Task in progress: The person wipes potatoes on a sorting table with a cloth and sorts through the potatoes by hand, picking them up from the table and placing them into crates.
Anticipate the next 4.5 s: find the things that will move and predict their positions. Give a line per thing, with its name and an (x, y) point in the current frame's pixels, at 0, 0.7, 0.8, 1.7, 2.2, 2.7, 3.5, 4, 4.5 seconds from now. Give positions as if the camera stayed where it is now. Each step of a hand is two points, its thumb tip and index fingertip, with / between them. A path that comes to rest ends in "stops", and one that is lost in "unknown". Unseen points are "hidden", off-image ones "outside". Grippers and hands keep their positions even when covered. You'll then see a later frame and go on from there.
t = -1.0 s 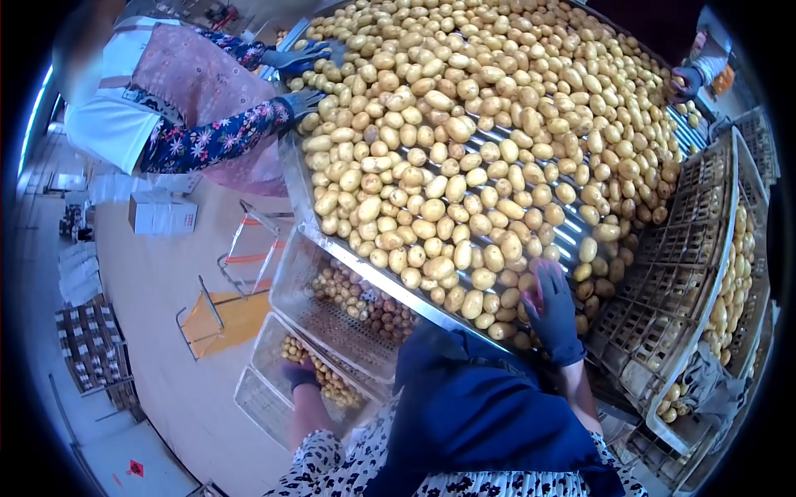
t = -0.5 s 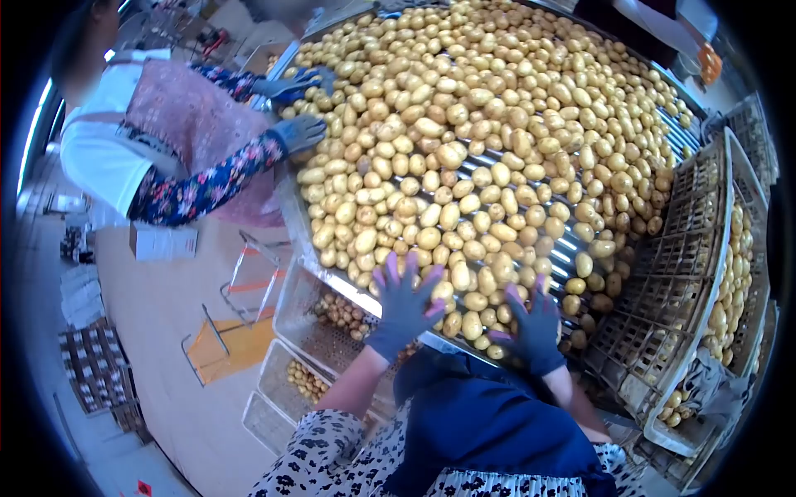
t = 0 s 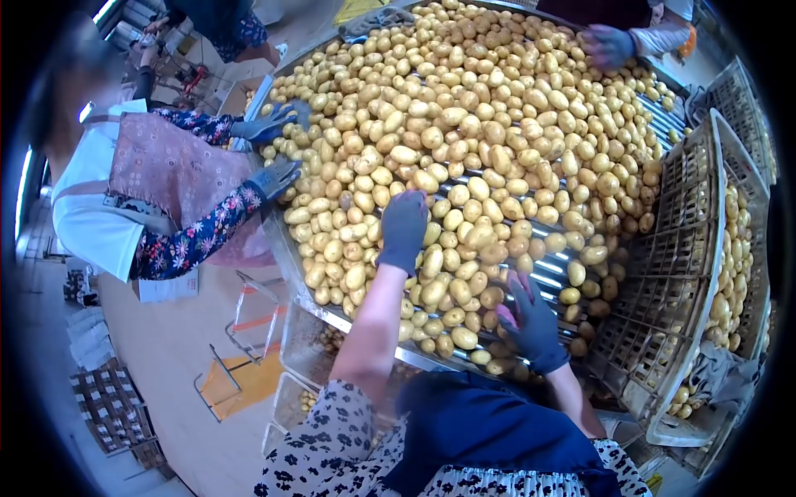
left hand: (436, 205)/(426, 193) (414, 169)/(414, 160) (419, 164)/(413, 154) (307, 338)/(297, 328) (479, 288)/(465, 255) (524, 196)/(507, 168) (486, 158)/(478, 134) (494, 276)/(488, 243) (439, 204)/(431, 191)
right hand: (498, 311)/(509, 278) (520, 309)/(523, 288) (521, 303)/(525, 289) (562, 286)/(578, 265) (553, 266)/(573, 237) (509, 269)/(523, 248) (596, 221)/(614, 206) (498, 222)/(509, 193) (539, 318)/(567, 285)

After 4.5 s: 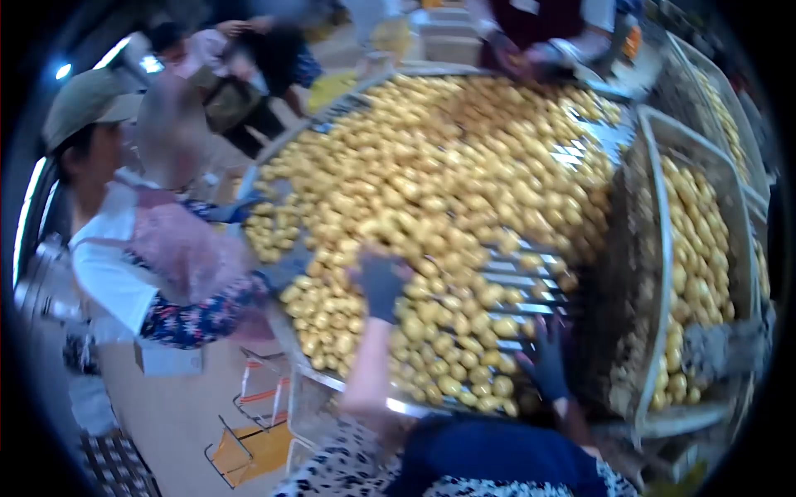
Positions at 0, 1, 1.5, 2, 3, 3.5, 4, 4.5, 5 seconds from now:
handful of small potatoes: hidden hidden hidden hidden hidden hidden (446, 326) (446, 346) (411, 424)
left hand: (409, 271)/(401, 260) (404, 355)/(385, 331) (403, 357)/(384, 332) (420, 337)/(413, 315) (457, 258)/(454, 251) (459, 264)/(455, 249) (436, 313)/(448, 302) (432, 331)/(455, 321) (417, 424)/(400, 405)
right hand: (517, 353)/(537, 318) (420, 253)/(423, 231) (531, 238)/(532, 228) (510, 274)/(510, 265) (542, 254)/(547, 253) (520, 290)/(521, 279) (498, 244)/(493, 229) (519, 250)/(520, 246) (407, 449)/(398, 428)

